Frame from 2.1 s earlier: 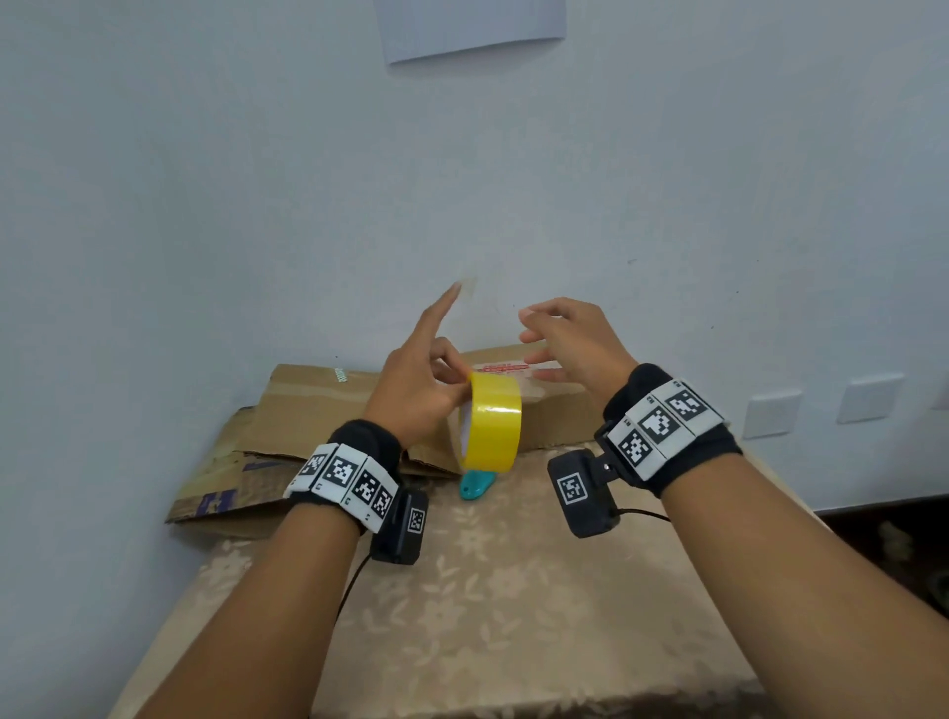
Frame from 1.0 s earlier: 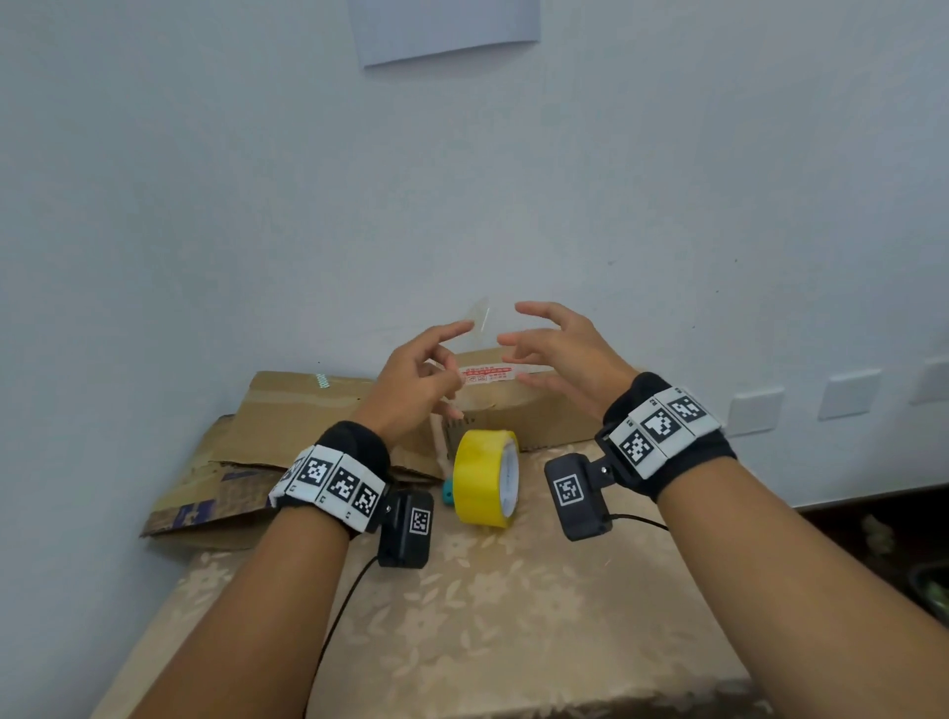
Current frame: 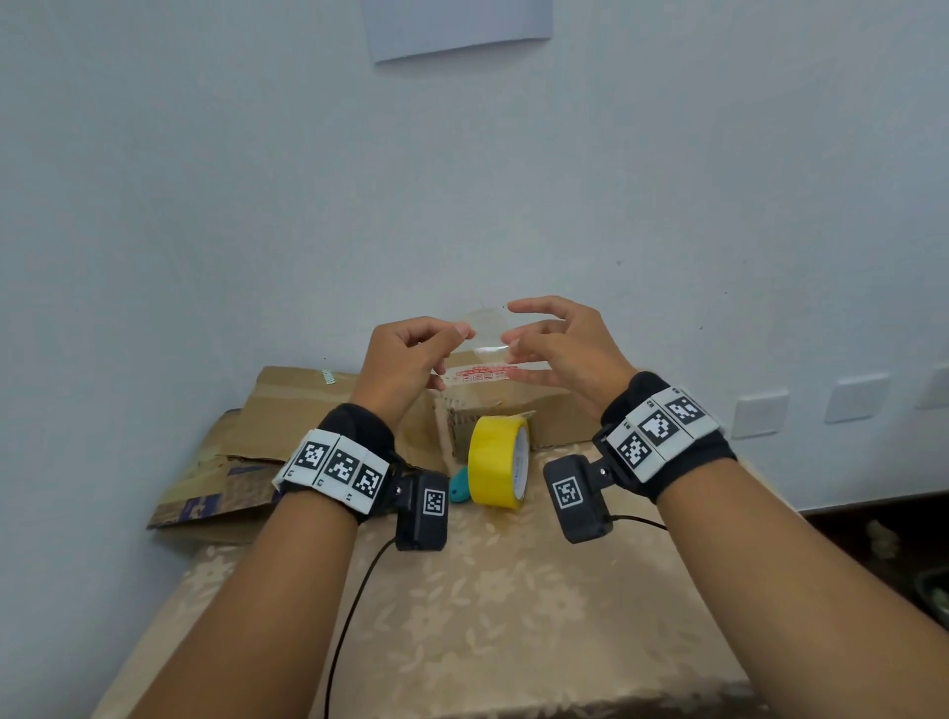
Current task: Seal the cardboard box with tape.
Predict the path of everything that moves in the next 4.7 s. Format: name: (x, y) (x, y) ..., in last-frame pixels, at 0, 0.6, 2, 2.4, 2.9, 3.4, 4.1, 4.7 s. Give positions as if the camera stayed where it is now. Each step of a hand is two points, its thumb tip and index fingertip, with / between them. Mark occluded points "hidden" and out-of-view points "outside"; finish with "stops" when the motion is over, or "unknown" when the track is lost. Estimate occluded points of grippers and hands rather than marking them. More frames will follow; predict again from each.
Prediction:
clear tape strip: (489, 329) (513, 327) (610, 316) (617, 331) (620, 348) (605, 357) (594, 364) (590, 355)
left hand: (460, 328)/(470, 333) (506, 323)/(486, 330) (583, 302)/(578, 301) (607, 315)/(601, 320) (611, 334)/(605, 335) (592, 345)/(588, 342) (579, 352)/(578, 351) (579, 354)/(572, 347)
right hand: (514, 350)/(509, 312) (531, 333)/(533, 292) (646, 313)/(640, 310) (633, 334)/(645, 324) (633, 353)/(646, 348) (619, 369)/(633, 357) (602, 368)/(614, 365) (585, 352)/(593, 360)

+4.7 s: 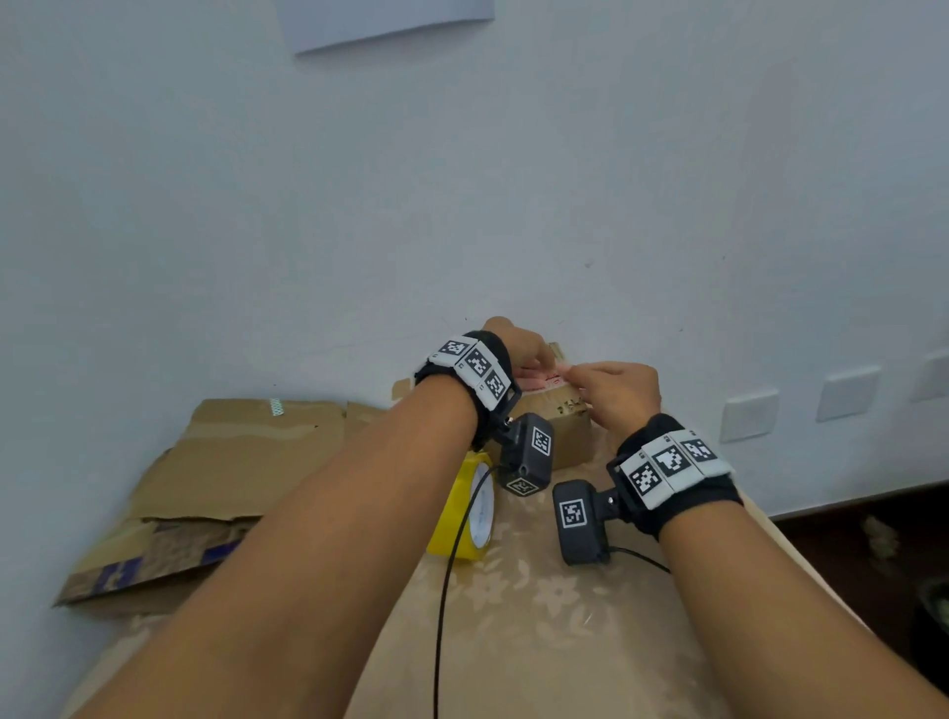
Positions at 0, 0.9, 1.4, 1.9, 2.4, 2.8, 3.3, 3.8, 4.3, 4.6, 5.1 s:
yellow tape roll: (466, 510) (466, 510) (466, 510) (466, 510) (466, 510) (454, 503) (445, 353) (436, 360) (426, 371) (427, 374) (430, 380)
clear tape strip: (559, 371) (535, 369) (528, 374) hidden hidden hidden hidden hidden hidden hidden hidden
left hand: (547, 370)/(540, 362) (517, 372)/(524, 366) (513, 353)/(509, 357) (445, 311)/(448, 307) (445, 413)/(433, 425) (452, 455)/(441, 441) (408, 321)/(392, 315) (391, 317)/(391, 320) (404, 345)/(414, 323) (415, 350)/(425, 335) (409, 343)/(411, 337)
right hand: (554, 367)/(563, 376) (552, 374)/(527, 362) (540, 368)/(534, 357) (544, 370)/(537, 357) (533, 349)/(523, 351) (491, 409)/(492, 430) (464, 322)/(442, 282) (438, 375)/(440, 291) (428, 378)/(419, 286) (427, 380)/(406, 284) (422, 382)/(408, 285)

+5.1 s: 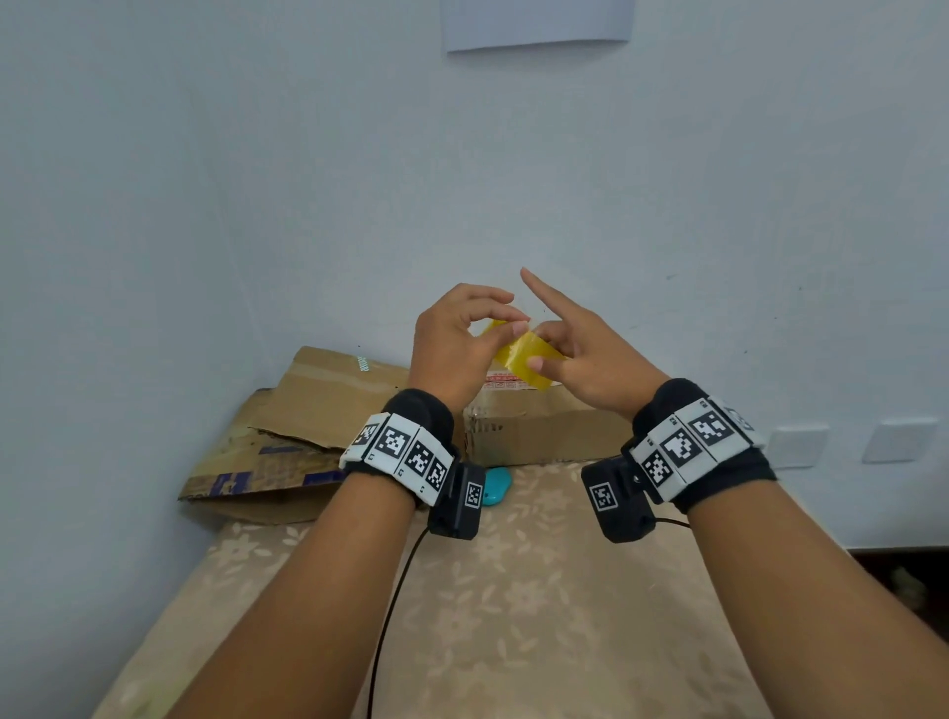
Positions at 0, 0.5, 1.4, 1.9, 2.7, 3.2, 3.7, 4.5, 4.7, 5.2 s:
yellow tape roll: (528, 356) (537, 356) (511, 377) (523, 380) (515, 389) (541, 397) (506, 429) (517, 458) (533, 474) (538, 477)
clear tape strip: hidden hidden hidden (489, 308) (454, 307) (453, 308) (455, 310) (466, 322) (476, 327) (512, 308)
left hand: (520, 319)/(523, 314) (508, 316)/(503, 324) (482, 283)/(483, 287) (467, 280)/(469, 284) (416, 261)/(419, 265) (394, 258)/(398, 260) (412, 235)/(416, 240) (434, 237)/(435, 241) (451, 242)/(454, 243) (497, 247)/(497, 249)
right hand: (524, 356)/(523, 268) (534, 347)/(523, 276) (491, 361)/(498, 296) (487, 349)/(485, 335) (486, 368)/(476, 353) (496, 351)/(505, 360) (492, 404)/(480, 388) (494, 428)/(490, 423) (508, 436)/(507, 434) (514, 314)/(513, 289)

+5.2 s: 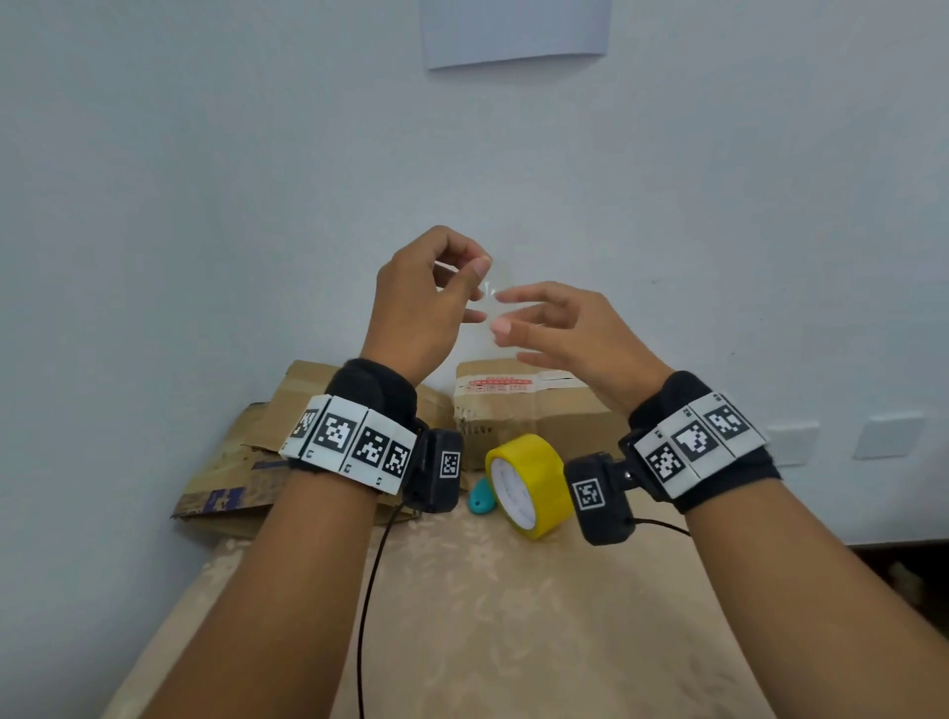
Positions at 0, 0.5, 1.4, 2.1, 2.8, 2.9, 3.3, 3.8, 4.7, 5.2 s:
small teal cutter: (482, 497) (482, 497) (481, 502) (465, 397) (484, 409) (485, 412) (501, 434) (500, 431) stops
clear tape strip: (497, 319) (498, 312) (525, 324) (527, 326) (531, 329) (530, 329) (532, 332) (539, 334) stops
left hand: (479, 260)/(479, 261) (480, 274)/(487, 262) (491, 498)/(475, 490) (474, 381)/(495, 399) (486, 403)/(496, 423) (492, 408)/(498, 430) (515, 427)/(524, 445) (512, 421)/(524, 440) (503, 424)/(514, 445) (500, 418)/(516, 442)
right hand: (497, 325)/(498, 300) (506, 303)/(503, 314) (539, 279)/(525, 299) (545, 279)/(532, 297) (548, 278)/(536, 295) (548, 279)/(536, 296) stops

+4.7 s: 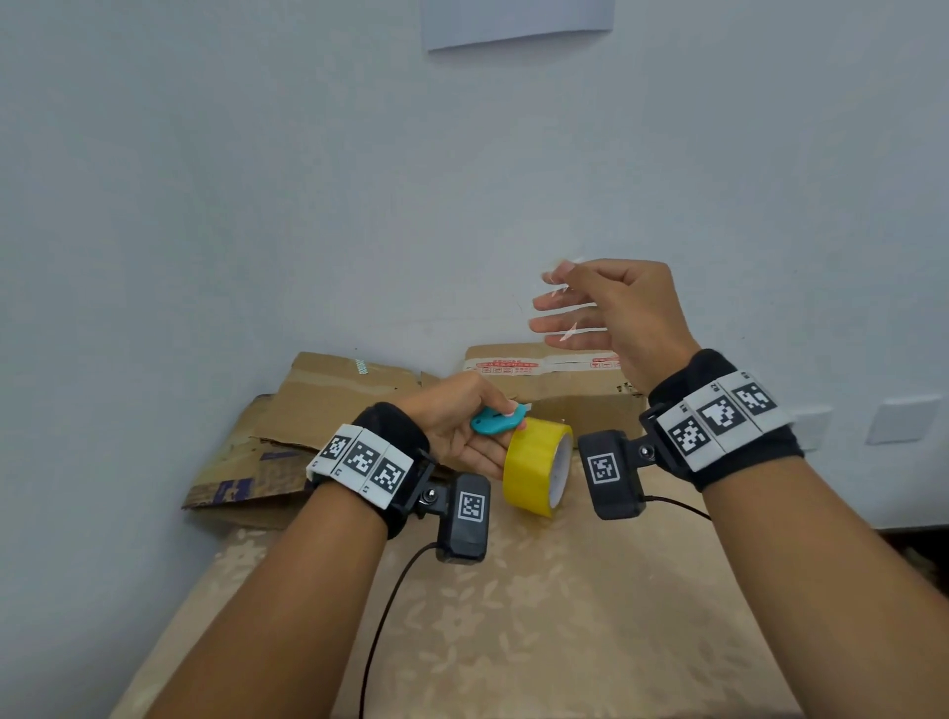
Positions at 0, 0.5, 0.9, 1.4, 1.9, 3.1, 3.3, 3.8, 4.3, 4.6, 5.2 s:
yellow tape roll: (537, 467) (541, 468) (541, 466) (554, 454) (551, 435) (509, 452) (505, 452) (518, 462) (521, 463) (511, 468) (510, 467)
small teal cutter: (500, 420) (501, 416) (497, 448) (565, 472) stops
clear tape strip: (553, 323) (551, 324) (548, 322) (552, 317) (564, 292) (547, 315) (545, 315) (541, 314) (537, 317) (513, 348) (508, 355)
left hand: (509, 412)/(521, 433) (506, 406)/(523, 430) (508, 423)/(504, 439) (548, 419)/(548, 400) (551, 384)/(567, 389) (527, 403)/(527, 401) (521, 401)/(523, 397) (526, 406)/(521, 416) (527, 416)/(527, 418) (515, 419)/(513, 419) (498, 412)/(492, 419)
right hand: (561, 267)/(548, 286) (562, 263)/(548, 282) (557, 273)/(545, 282) (560, 276)/(558, 279) (579, 255)/(576, 251) (569, 313)/(588, 287) (574, 308)/(592, 284) (575, 302)/(592, 277) (543, 331)/(565, 308) (515, 345)/(528, 323) (519, 347)/(525, 325)

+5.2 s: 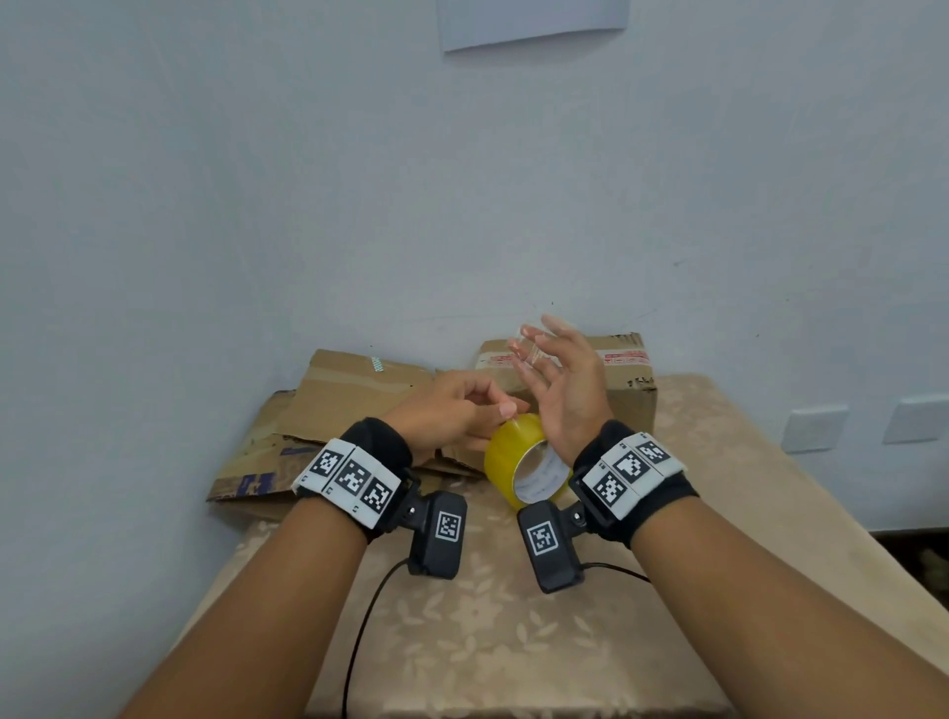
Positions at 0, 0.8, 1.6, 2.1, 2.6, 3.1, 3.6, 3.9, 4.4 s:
clear tape strip: (523, 351) (523, 341) (534, 330) (534, 344) (532, 320) (537, 315) (560, 329) (570, 330) (568, 335)
left hand: (514, 408)/(508, 415) (526, 418)/(514, 414) (513, 398)/(510, 404) (465, 393)/(493, 343) (472, 392)/(499, 366) (507, 345)/(502, 354) (511, 342)/(520, 346) (525, 342)/(530, 346) (526, 345)/(528, 348)
right hand: (534, 344)/(540, 322) (531, 339)/(537, 315) (546, 320)/(551, 301) (551, 337)/(553, 314) (558, 308)/(563, 280) (569, 305)/(580, 277) (586, 321)/(595, 309) (599, 325)/(600, 319) (592, 331)/(600, 325)

